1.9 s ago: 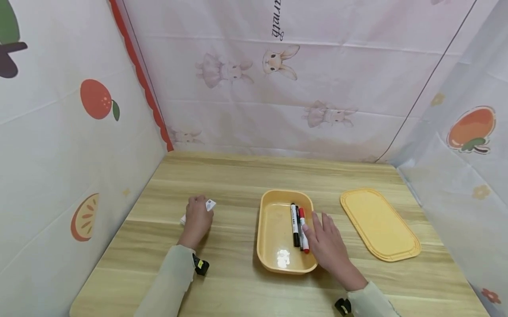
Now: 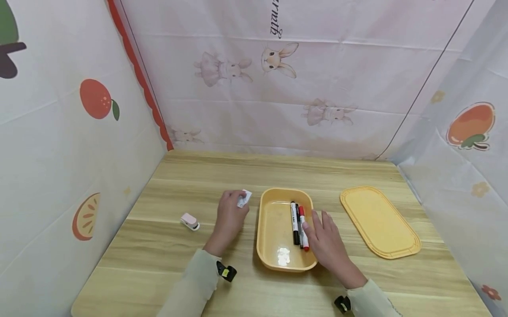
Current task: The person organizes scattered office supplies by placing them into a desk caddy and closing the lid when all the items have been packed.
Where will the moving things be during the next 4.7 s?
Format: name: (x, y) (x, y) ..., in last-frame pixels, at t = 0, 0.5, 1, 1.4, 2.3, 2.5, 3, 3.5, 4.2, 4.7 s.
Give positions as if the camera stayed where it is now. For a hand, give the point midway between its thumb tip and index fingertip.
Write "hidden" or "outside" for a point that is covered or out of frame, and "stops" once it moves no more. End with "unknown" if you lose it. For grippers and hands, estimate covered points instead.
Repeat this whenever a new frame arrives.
small white staple box: (245, 198) (279, 206) (285, 210) (287, 213) (286, 211) stops
left hand: (244, 200) (277, 208) (280, 211) (281, 214) (287, 209) (290, 207) (278, 205) (230, 199) (161, 214) (178, 221)

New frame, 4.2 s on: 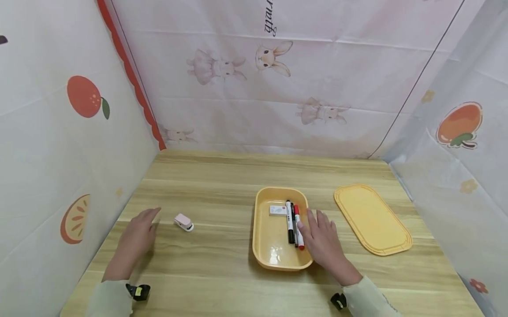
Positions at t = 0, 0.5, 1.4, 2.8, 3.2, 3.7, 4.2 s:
pink mini stapler: (184, 222) (184, 222) (181, 226) (201, 213) (228, 205) (256, 201) (276, 209)
left hand: (154, 216) (171, 222) (177, 225) (200, 212) (228, 205) (255, 201) (275, 208)

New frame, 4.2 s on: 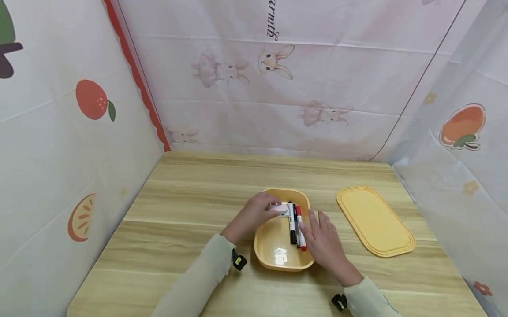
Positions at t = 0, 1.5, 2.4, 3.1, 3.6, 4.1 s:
left hand: (277, 209) (283, 214) (342, 207) (355, 209) (345, 200) (341, 205)

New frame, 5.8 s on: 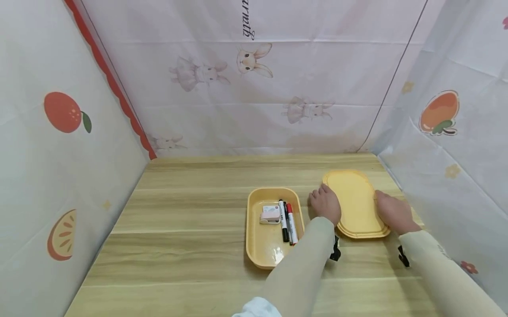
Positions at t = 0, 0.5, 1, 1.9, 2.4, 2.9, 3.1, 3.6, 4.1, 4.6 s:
yellow plastic lid: (356, 203) (343, 188) (313, 189) (273, 205) (273, 204) (277, 203) (276, 203) (275, 200) (275, 187) (275, 187)
left hand: (322, 189) (311, 171) (279, 173) (237, 191) (267, 178) (292, 170) (292, 171) (289, 166) (285, 155) (270, 158)
right hand: (374, 198) (364, 190) (338, 189) (296, 194) (296, 195) (298, 193) (297, 193) (297, 188) (286, 181) (292, 177)

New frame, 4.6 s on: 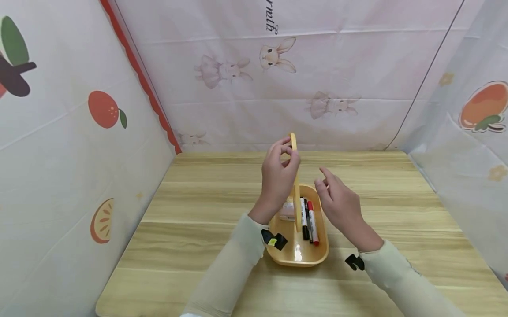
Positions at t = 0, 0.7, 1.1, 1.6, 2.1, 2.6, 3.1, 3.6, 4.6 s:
yellow plastic lid: (296, 183) (289, 191) (293, 193) (297, 194) (299, 209) (296, 218) (296, 223) stops
left hand: (291, 155) (278, 160) (272, 162) (264, 166) (262, 178) (264, 188) (264, 194) (266, 195) (274, 205)
right hand: (313, 174) (308, 179) (311, 179) (318, 176) (317, 190) (315, 204) (314, 209) (315, 212) (315, 199)

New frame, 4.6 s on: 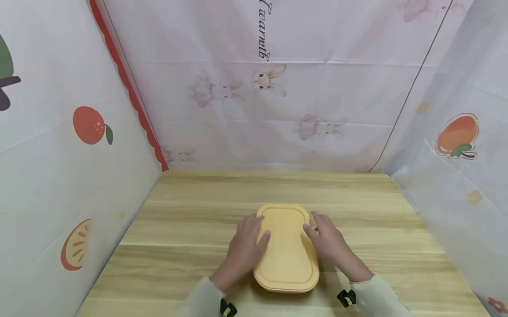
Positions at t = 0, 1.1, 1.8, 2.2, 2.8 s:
left hand: (264, 223) (276, 246) (275, 215) unknown
right hand: (304, 217) (289, 214) (287, 254) unknown

